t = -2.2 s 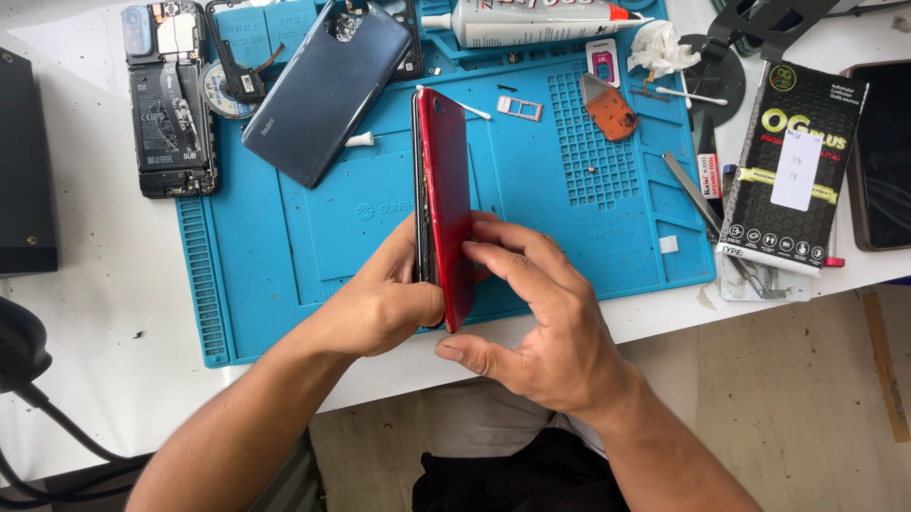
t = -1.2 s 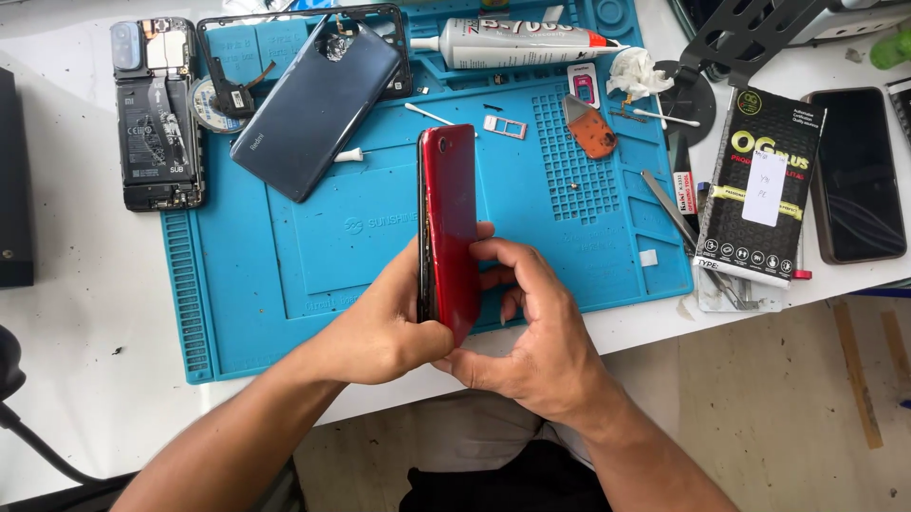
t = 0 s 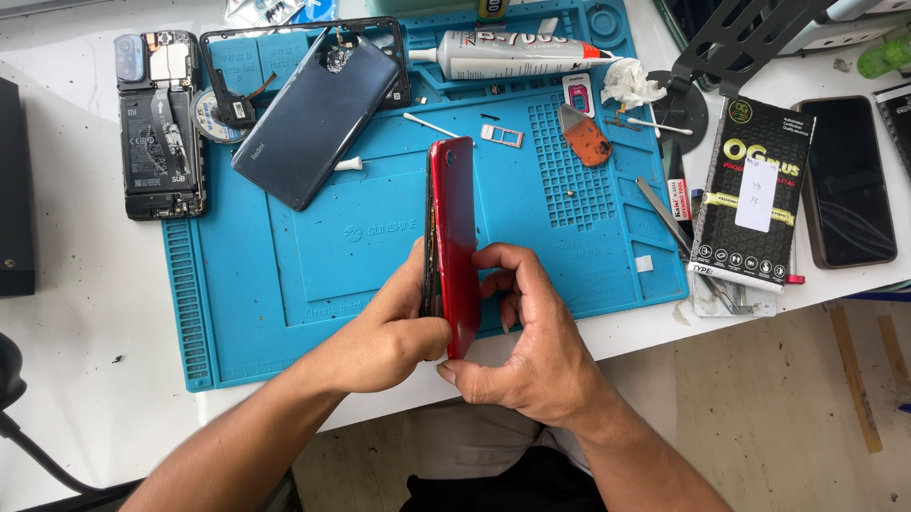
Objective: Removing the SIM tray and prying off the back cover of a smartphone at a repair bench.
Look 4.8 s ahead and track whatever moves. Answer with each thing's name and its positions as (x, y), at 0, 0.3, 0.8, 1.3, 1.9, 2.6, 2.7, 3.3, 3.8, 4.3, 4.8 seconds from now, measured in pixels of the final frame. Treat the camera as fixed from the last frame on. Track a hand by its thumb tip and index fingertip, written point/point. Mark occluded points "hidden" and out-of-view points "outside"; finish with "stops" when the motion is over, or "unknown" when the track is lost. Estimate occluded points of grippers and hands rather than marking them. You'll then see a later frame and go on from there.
smartphone body with black screen: (433, 247) (435, 240) (458, 232) (461, 230) (464, 230) (464, 232) (464, 232) (465, 237) (512, 288) stops
red phone back cover: (457, 246) (456, 242) (473, 237) (482, 238) (485, 240) (487, 243) (488, 243) (490, 245) (530, 314) stops
left hand: (440, 341)/(482, 255) (438, 326)/(467, 255) (447, 309)/(448, 195) (453, 307)/(449, 195) (453, 313)/(447, 195) (458, 311)/(448, 196) (458, 311)/(448, 195) (457, 313)/(455, 200) (473, 362)/(496, 246) stops
right hand: (448, 369)/(471, 265) (449, 365)/(464, 256) (454, 351)/(458, 249) (459, 348)/(459, 250) (458, 349)/(459, 252) (457, 347)/(459, 258) (458, 348)/(459, 257) (459, 354)/(465, 256) (571, 304)/(574, 188) (562, 303)/(556, 210) (560, 303)/(552, 224)

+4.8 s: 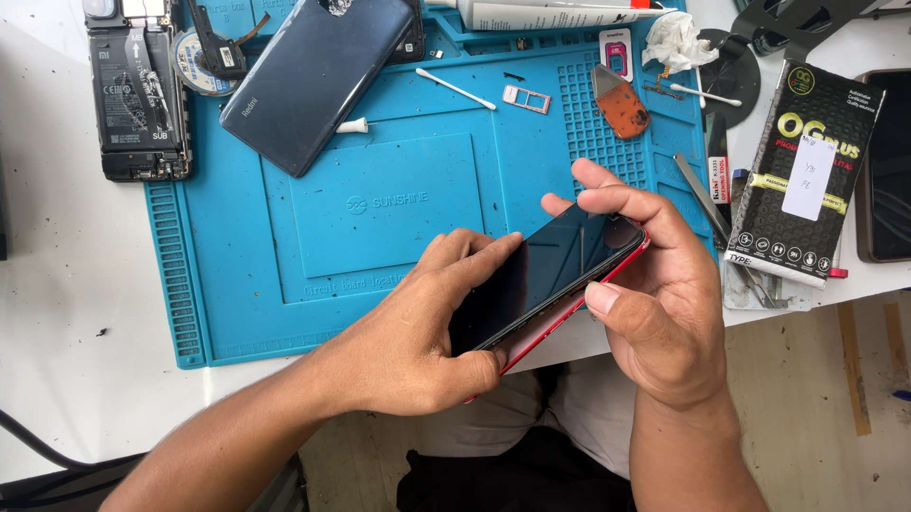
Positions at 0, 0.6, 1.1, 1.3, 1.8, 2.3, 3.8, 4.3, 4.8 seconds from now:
red phone back cover: (558, 310) (555, 310) (550, 307) (550, 308) (549, 308) (548, 308) (528, 312) stops
left hand: (492, 360)/(520, 232) (495, 359)/(520, 234) (491, 355)/(516, 233) (491, 354)/(516, 233) (489, 353)/(517, 234) (490, 352)/(516, 233) (482, 348)/(527, 270) stops
right hand: (595, 295)/(588, 203) (593, 290)/(583, 213) (570, 297)/(576, 195) (566, 298)/(575, 197) (566, 297)/(574, 196) (568, 294)/(573, 196) (564, 285)/(566, 192) (591, 274)/(580, 183) (594, 272)/(582, 182)

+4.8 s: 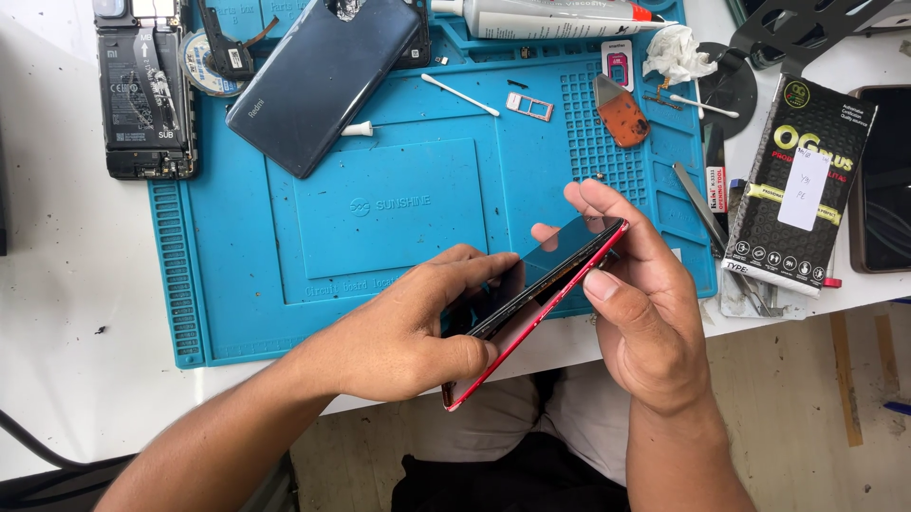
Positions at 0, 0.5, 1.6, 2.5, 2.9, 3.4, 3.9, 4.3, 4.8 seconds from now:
smartphone body with black screen: (527, 289) (527, 289) (525, 275) (519, 244) (530, 251) (514, 243) (501, 221) (475, 222) (488, 239)
red phone back cover: (532, 317) (531, 317) (542, 305) (528, 269) (531, 262) (533, 279) (551, 266) (575, 271) (644, 259)
left hand: (481, 350)/(527, 268) (484, 349)/(526, 266) (484, 347)/(508, 230) (476, 322)/(490, 195) (478, 320)/(499, 197) (479, 317)/(497, 203) (465, 296)/(518, 251) (445, 294)/(517, 242) (452, 304)/(524, 253)
right hand: (597, 278)/(585, 189) (602, 271)/(581, 191) (607, 270)/(582, 185) (615, 237)/(603, 189) (623, 239)/(610, 196) (635, 225)/(614, 191) (647, 212)/(635, 189) (669, 216)/(664, 200) (767, 237)/(778, 224)

